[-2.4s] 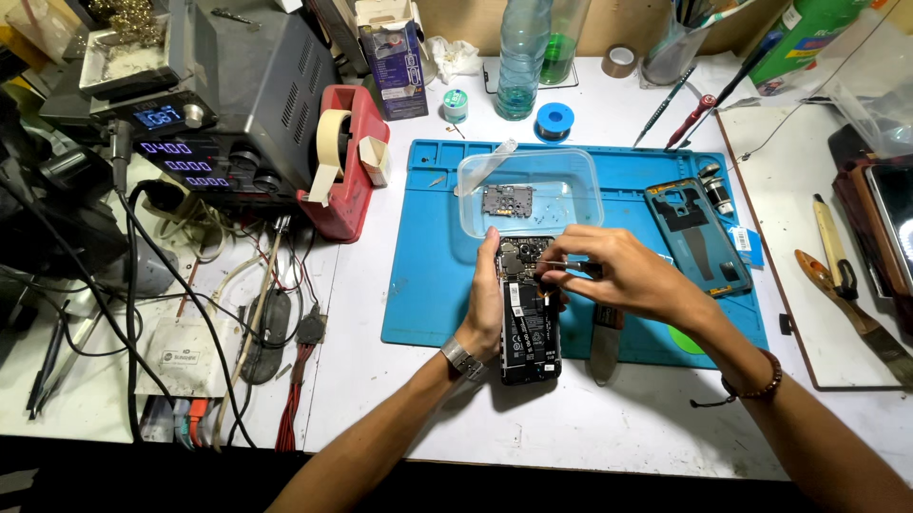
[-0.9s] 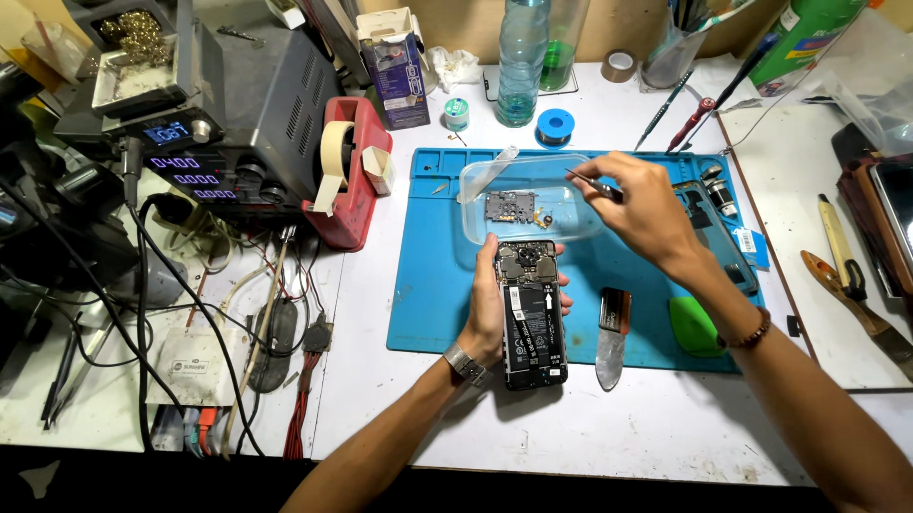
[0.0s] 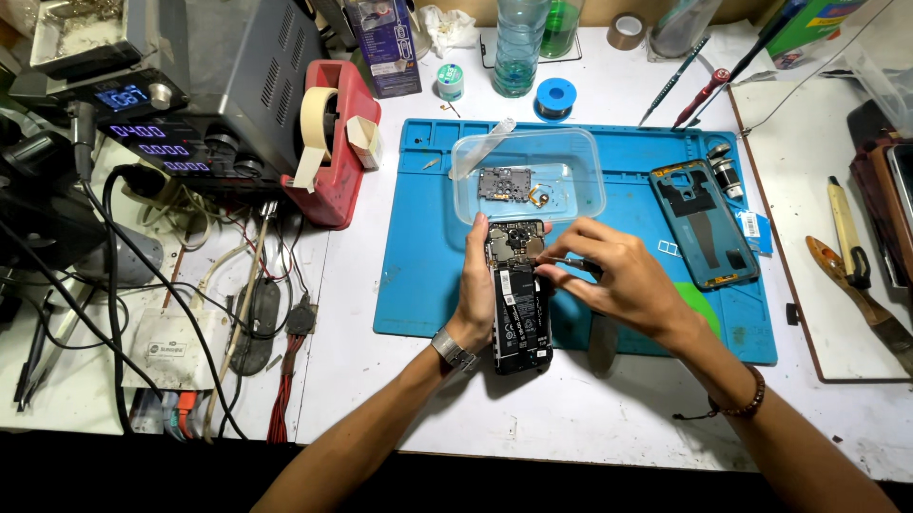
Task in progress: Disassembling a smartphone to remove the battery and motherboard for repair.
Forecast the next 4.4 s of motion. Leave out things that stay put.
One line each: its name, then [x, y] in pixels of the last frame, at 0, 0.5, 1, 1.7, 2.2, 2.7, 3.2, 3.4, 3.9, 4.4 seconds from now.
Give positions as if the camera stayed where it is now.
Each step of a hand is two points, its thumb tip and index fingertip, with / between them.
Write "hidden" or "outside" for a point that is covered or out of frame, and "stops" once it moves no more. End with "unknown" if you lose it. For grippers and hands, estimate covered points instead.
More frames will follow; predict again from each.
silver precision screwdriver: [578, 264] [579, 261] [575, 266] [567, 269] [563, 268] [640, 215] [616, 233] [601, 245] stops
left hand: [491, 215]/[551, 224] [493, 216]/[559, 239] [491, 215]/[547, 243] [507, 214]/[516, 209] [503, 220]/[551, 236] [487, 215]/[562, 219] [481, 217]/[547, 220] [482, 220]/[545, 223] [500, 220]/[543, 212] [502, 226]/[546, 220]
right hand: [542, 269]/[540, 262] [541, 265]/[538, 256] [535, 269]/[530, 259] [531, 275]/[526, 265] [530, 282]/[530, 271] [634, 229]/[631, 199] [552, 256]/[546, 245] [532, 271]/[523, 268] [536, 267]/[531, 267] [543, 267]/[539, 266]

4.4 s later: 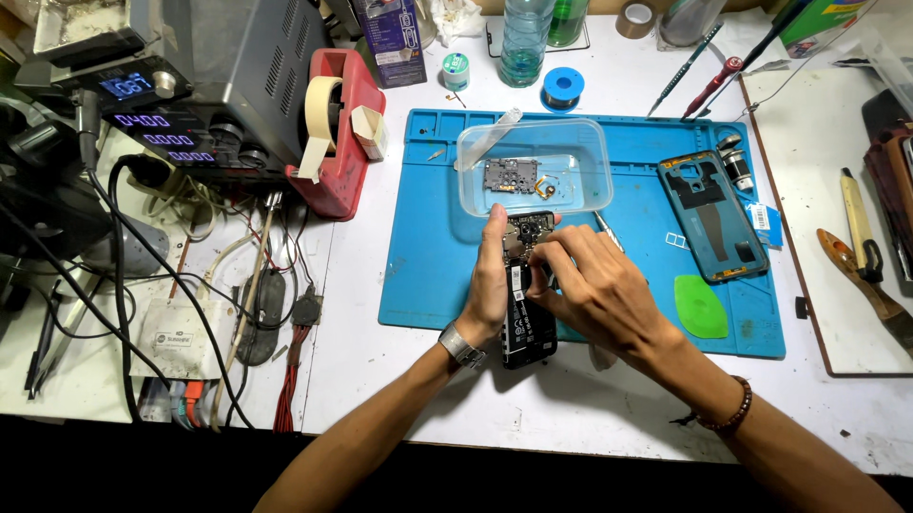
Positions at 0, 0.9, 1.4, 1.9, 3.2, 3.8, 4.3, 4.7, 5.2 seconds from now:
opened smartphone body: [526, 289] [518, 286] [510, 278] [503, 272] [506, 271] [497, 266] [493, 262] stops
black phone battery: [528, 308] [520, 300] [515, 290] [509, 285] [512, 285] [505, 280] [500, 277] [503, 278] [507, 281]
green plastic pry card: [700, 305] [700, 305] [700, 305] [633, 317] [541, 341] [522, 350] [508, 356] [524, 361] [530, 347]
left hand: [504, 217]/[549, 212] [486, 209]/[546, 215] [457, 212]/[529, 202] [447, 214]/[515, 197] [449, 216]/[514, 196] [435, 213]/[507, 191] [418, 212]/[492, 191] [414, 218]/[489, 190] [411, 240]/[480, 199]
right hand: [545, 259]/[541, 258] [552, 253]/[546, 248] [670, 326]/[728, 307] [632, 331]/[644, 304] [552, 343]/[540, 341] [541, 355]/[526, 355] [535, 348]/[518, 351] [531, 356]/[522, 354] [528, 339]/[525, 334]

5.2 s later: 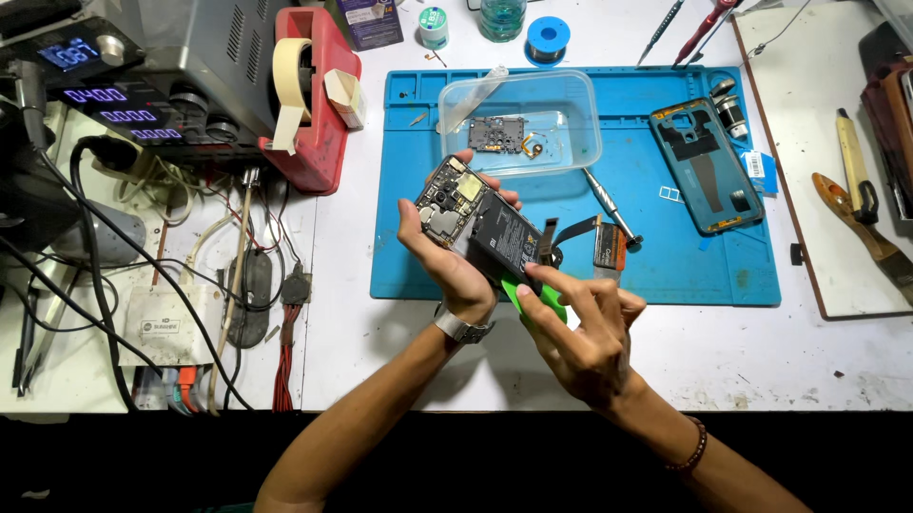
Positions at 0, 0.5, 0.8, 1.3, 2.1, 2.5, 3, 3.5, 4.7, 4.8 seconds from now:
opened smartphone body: [482, 228] [485, 228] [473, 214] [464, 112] [468, 136] [483, 133] stops
black phone battery: [502, 239] [541, 216] [751, 160] [655, 160] [571, 218] [591, 193] [556, 218] [551, 223] [566, 246] [567, 246]
green plastic pry card: [531, 296] [595, 267] [802, 222] [710, 180] [626, 225] [645, 202] [642, 207] [640, 160] [648, 154] [648, 154]
left hand: [398, 203]/[469, 155] [414, 201]/[475, 147] [384, 160]/[465, 125] [378, 82]/[376, 73] [407, 112]/[397, 87] [564, 193]/[551, 170] [549, 203]/[565, 183] [549, 241]/[568, 200] [573, 235]/[586, 230] [575, 233]/[586, 232]
right hand: [526, 297]/[523, 293] [579, 250]/[585, 263] [767, 194]/[820, 211] [686, 177]/[708, 173] [601, 231]/[619, 223] [616, 209]/[638, 203] [617, 222]/[623, 213] [613, 170]/[617, 140] [599, 207]/[589, 214] [605, 200]/[589, 204]

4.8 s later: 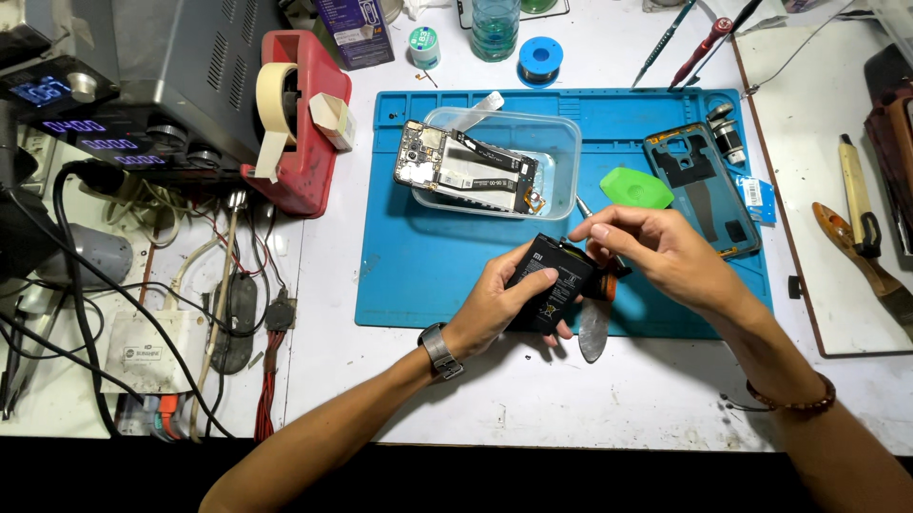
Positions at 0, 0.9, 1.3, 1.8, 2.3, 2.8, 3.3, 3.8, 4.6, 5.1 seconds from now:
black phone battery: [549, 285] [549, 290] [543, 286] [553, 295] [545, 299] [543, 307] [540, 301] [541, 301] [550, 303] [545, 295]
left hand: [557, 273]/[569, 271] [563, 281]/[580, 269] [561, 282]/[577, 272] [570, 287]/[586, 285] [548, 249]/[565, 278] [554, 258]/[566, 300] [553, 255]/[565, 302] [550, 273]/[557, 297] [553, 278]/[564, 289] [565, 281]/[569, 286]
right hand: [590, 237]/[574, 240] [577, 262]/[557, 241] [571, 256]/[563, 242] [565, 254]/[563, 244] [570, 288]/[564, 245] [577, 284]/[568, 276] [571, 283]/[577, 277] [569, 275]/[575, 273] [585, 269]/[577, 282] [580, 268]/[578, 276]

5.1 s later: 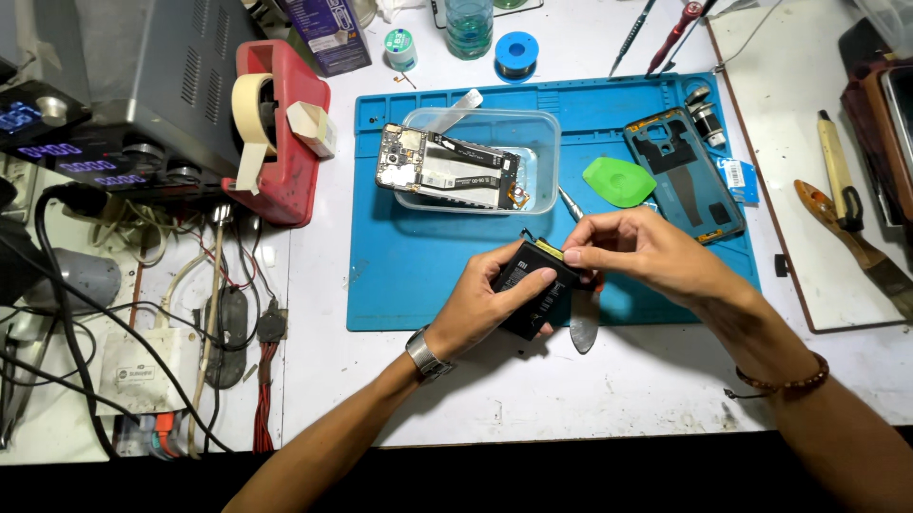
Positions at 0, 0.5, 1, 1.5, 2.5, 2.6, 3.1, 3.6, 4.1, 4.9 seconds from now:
black phone battery: [534, 289] [528, 283] [522, 286] [518, 281] [500, 258] [500, 258] [504, 261] [506, 263] [504, 273] [516, 279]
dark metal tweezers: [632, 37] [632, 37] [637, 26] [642, 18] [586, 232] [580, 230] [571, 231] [570, 232] [571, 235] [604, 238]
left hand: [551, 274]/[556, 279] [544, 260]/[560, 249] [536, 263]/[556, 245] [531, 257]/[553, 237] [517, 238]/[520, 250] [517, 239]/[520, 251] [519, 241]/[522, 254] [521, 243]/[524, 254] [521, 242]/[523, 255] [531, 252]/[531, 264]
right hand: [566, 260]/[566, 268] [629, 193]/[624, 207] [608, 59]/[638, 35] [626, 40]/[639, 23] [601, 242]/[592, 216] [594, 239]/[575, 221] [595, 234]/[570, 226] [594, 239]/[567, 231] [591, 243]/[566, 237] [580, 245]/[568, 216]

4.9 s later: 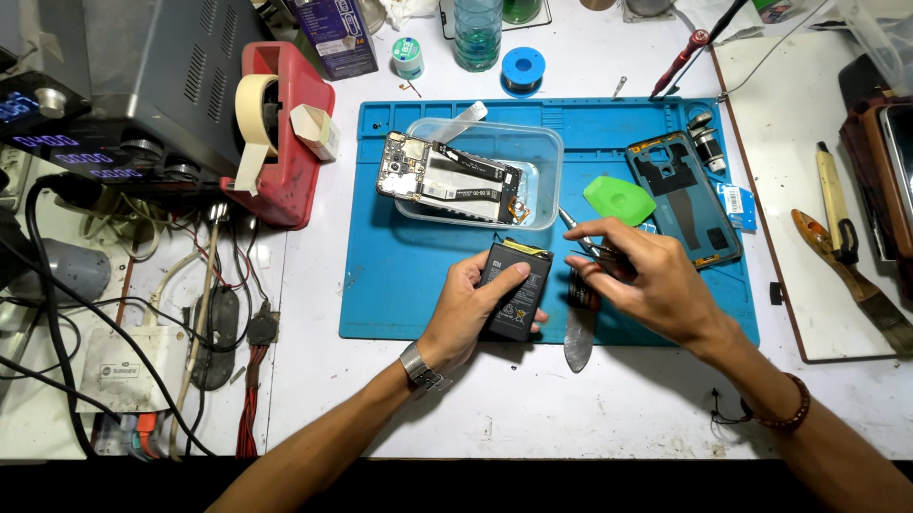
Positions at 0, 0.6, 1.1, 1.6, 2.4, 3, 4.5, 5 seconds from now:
black phone battery: [514, 292] [519, 301] [522, 304] [522, 307] [512, 302] [519, 305] [521, 294] [529, 302]
dark metal tweezers: [605, 256] [578, 270] [595, 238] [585, 238] [567, 308] [573, 296] [607, 251] [604, 246]
left hand: [531, 266]/[530, 278] [542, 282]/[542, 289] [543, 287]/[543, 294] [547, 294]/[545, 301] [538, 285]/[538, 292] [549, 290]/[547, 297] [546, 284]/[546, 288] [550, 295]/[550, 300]
right hand: [579, 261]/[569, 232] [550, 278]/[555, 263] [558, 260]/[559, 261] [558, 248]/[550, 246] [582, 279]/[564, 280] [584, 286]/[560, 265] [567, 273]/[559, 251] [562, 274]/[559, 274]

